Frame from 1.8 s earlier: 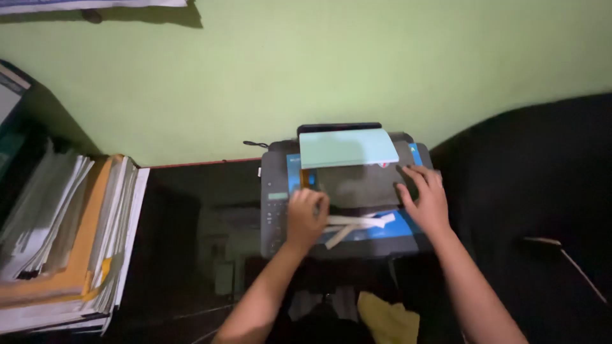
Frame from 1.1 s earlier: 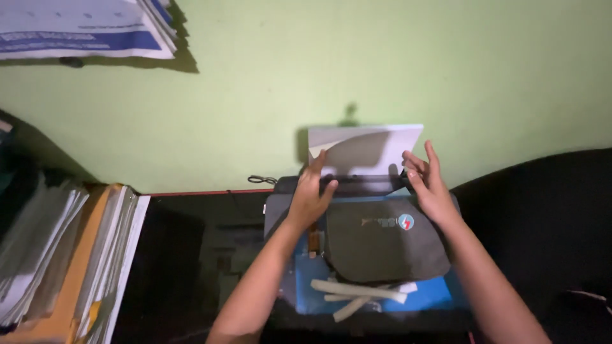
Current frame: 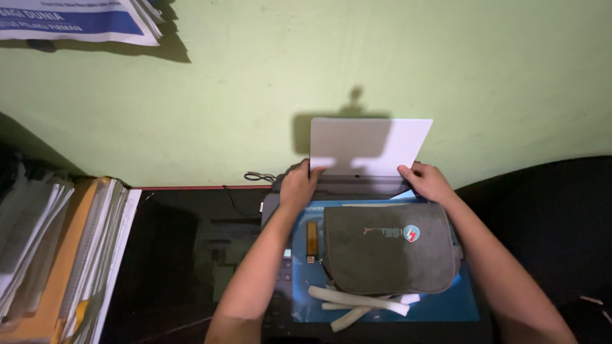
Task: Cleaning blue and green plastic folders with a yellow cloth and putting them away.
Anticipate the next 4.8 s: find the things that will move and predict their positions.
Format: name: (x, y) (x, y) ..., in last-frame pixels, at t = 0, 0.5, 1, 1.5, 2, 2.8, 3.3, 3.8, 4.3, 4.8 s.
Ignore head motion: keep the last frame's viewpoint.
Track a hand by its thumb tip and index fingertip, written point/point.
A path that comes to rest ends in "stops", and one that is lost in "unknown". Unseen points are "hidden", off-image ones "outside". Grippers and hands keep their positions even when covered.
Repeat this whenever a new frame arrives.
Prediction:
stack of white and pale blue paper: (367, 147) (368, 146) (369, 164) (370, 153) (364, 191) (375, 131) stops
grey zippered pouch: (389, 247) (389, 247) (389, 247) (389, 247) (386, 246) (351, 176) stops
blue plastic folder: (421, 306) (421, 306) (421, 306) (421, 306) (421, 306) (421, 306) (421, 306) (374, 267) (380, 274) (380, 284)
left hand: (323, 166)/(311, 166) (323, 165)/(311, 164) (322, 165)/(311, 166) (315, 173)/(297, 154) (328, 195)/(330, 188) (296, 180)/(293, 155) (320, 177)/(291, 153) (305, 242)/(284, 221) (333, 285)/(314, 256) outside/(326, 286)
right hand: (400, 168)/(405, 175) (399, 168)/(406, 174) (394, 174)/(406, 177) (412, 176)/(420, 154) (445, 285)/(427, 237) (391, 156)/(397, 150) (403, 217)/(414, 208) (412, 236)/(414, 216) (393, 286)/(393, 255) (398, 311)/(404, 278)

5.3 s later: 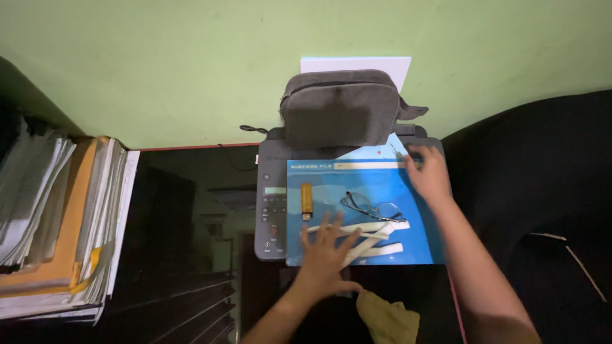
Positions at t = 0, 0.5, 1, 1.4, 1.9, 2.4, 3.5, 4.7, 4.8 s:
light blue booklet with dark blue back: (380, 151) (378, 154) (432, 150) (511, 150) (450, 172) (425, 181) (428, 185) (446, 245) (444, 255)
bunch of white strips with glasses and lighter: (365, 240) (365, 240) (365, 240) (365, 240) (365, 240) (369, 213) (372, 203) (315, 190) (313, 191)
left hand: (359, 292)/(358, 229) (365, 275)/(366, 231) (366, 273)/(366, 231) (366, 262)/(363, 218) (359, 252)/(361, 218) (368, 227)/(370, 185) (360, 205)/(366, 191) (316, 204)/(313, 180) (315, 204)/(307, 181)
right hand: (406, 157)/(411, 148) (392, 147)/(403, 139) (468, 131)/(475, 131) (588, 149)/(604, 155) (512, 165)/(521, 168) (475, 169)/(483, 168) (475, 169)/(484, 154) (505, 248)/(513, 234) (500, 259)/(507, 244)

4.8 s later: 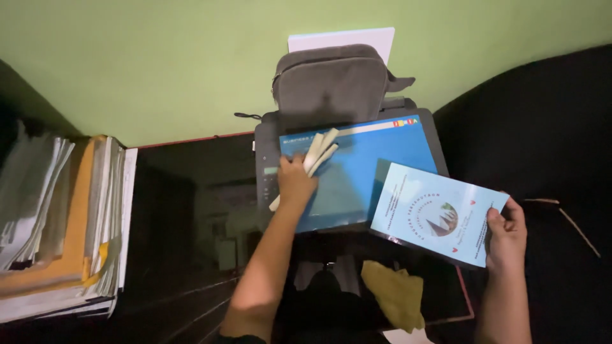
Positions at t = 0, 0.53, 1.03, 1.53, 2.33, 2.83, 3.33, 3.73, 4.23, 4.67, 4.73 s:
light blue booklet with dark blue back: (439, 214) (417, 249) (375, 288) (344, 334) outside outside outside outside outside outside outside
yellow cloth: (394, 293) (394, 293) (389, 281) (385, 270) outside outside outside (503, 327) outside (468, 304) (461, 308)
bunch of white strips with glasses and lighter: (310, 164) (316, 198) (321, 317) outside outside outside outside outside outside hidden hidden
left hand: (312, 177)/(303, 156) (324, 205)/(320, 193) (327, 301)/(330, 289) (304, 340)/(306, 334) outside outside outside outside outside outside outside/(500, 339)
right hand: (492, 210)/(498, 196) (473, 256)/(475, 244) (429, 307)/(420, 289) (397, 318)/(403, 292) outside outside outside outside outside outside outside

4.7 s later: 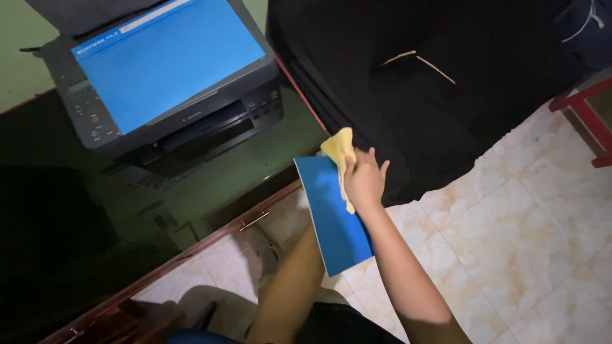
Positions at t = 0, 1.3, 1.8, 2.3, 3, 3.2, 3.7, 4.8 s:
light blue booklet with dark blue back: (333, 214) (305, 184) (328, 180) (325, 183) (311, 182) (361, 193) (367, 203) (399, 176)
yellow cloth: (339, 159) (345, 234) (359, 227) (351, 233) (342, 215) (335, 209) (396, 190) (463, 191)
bunch of white strips with glasses and lighter: hidden (257, 174) (239, 171) (234, 161) (233, 168) stops
left hand: (348, 169)/(353, 158) (257, 161)/(264, 164) (244, 173)/(240, 170) (244, 168)/(223, 145) (312, 194)/(323, 186) (338, 216)/(347, 204) (344, 202)/(367, 193) (363, 186)/(324, 164)
right hand: (350, 157)/(355, 150) (337, 180)/(318, 183) (336, 185)/(338, 185) (332, 189)/(333, 187) (334, 227)/(339, 210) (346, 222)/(347, 198) (387, 200)/(395, 175) (432, 207)/(439, 191)

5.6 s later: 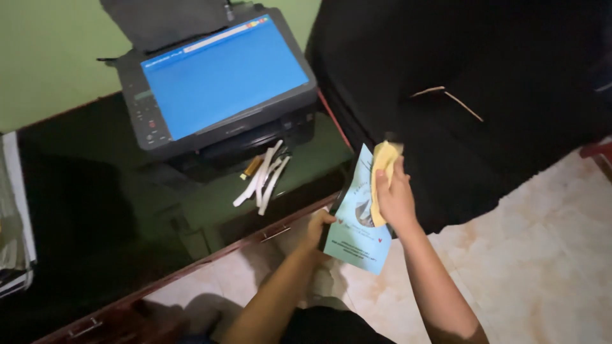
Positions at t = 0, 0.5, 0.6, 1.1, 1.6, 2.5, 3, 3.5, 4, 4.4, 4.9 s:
blue plastic folder: (225, 77) (225, 77) (225, 77) (225, 77) (225, 77) (243, 99) (227, 127) (171, 130) (224, 125) (183, 136) (103, 169)
light blue booklet with dark blue back: (360, 215) (332, 193) (333, 190) (329, 168) (326, 162) stops
yellow cloth: (383, 174) (384, 200) (392, 193) (394, 148) (244, 78) (238, 87) (300, 58) (238, 83) outside (250, 49) (202, 76)
left hand: (329, 217)/(343, 218) (299, 186)/(309, 182) (306, 183)/(316, 176) (312, 160)/(308, 147) (214, 71)/(244, 70) (159, 79)/(154, 66) (132, 137)/(138, 128) (118, 166)/(117, 160) (170, 154)/(170, 151) (145, 177)/(141, 173) (50, 220)/(48, 215)
right hand: (375, 180)/(391, 157) (402, 186)/(394, 189) (420, 181)/(411, 177) (432, 140)/(420, 129) (246, 94)/(248, 65) (254, 78)/(248, 57) (319, 30)/(333, 25) (199, 103)/(191, 81) outside (249, 51)/(245, 25) (195, 89)/(183, 58)

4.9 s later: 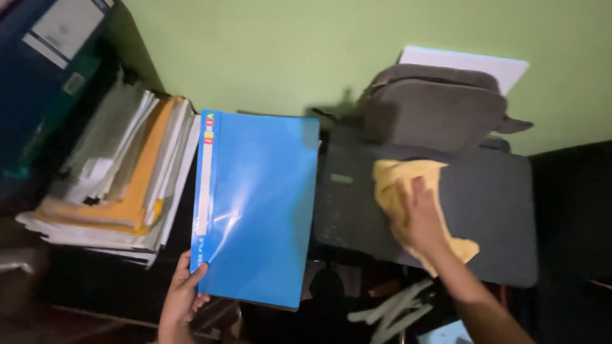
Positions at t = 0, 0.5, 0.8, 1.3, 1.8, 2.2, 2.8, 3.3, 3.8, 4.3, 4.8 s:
blue plastic folder: (255, 208) (230, 187) (250, 191) (273, 188) (297, 178) (358, 212) (397, 217) (408, 225) (425, 239) (514, 301) outside
yellow cloth: (413, 205) (341, 141) (341, 149) (428, 200) (353, 224) (422, 268) (531, 178) (515, 149) outside outside outside
left hand: (205, 263)/(203, 251) (168, 229)/(170, 215) (184, 223)/(187, 212) (209, 217)/(212, 206) (234, 216)/(236, 208) (289, 247)/(293, 230) (360, 280)/(356, 265) (382, 288)/(375, 271) (404, 290)/(400, 266) outside outside
right hand: (394, 210)/(405, 177) (338, 146)/(331, 125) (333, 148)/(329, 131) (438, 217)/(436, 201) (307, 207)/(323, 188) (397, 211)/(400, 194) (526, 210)/(538, 187) (530, 150)/(529, 149) outside outside outside

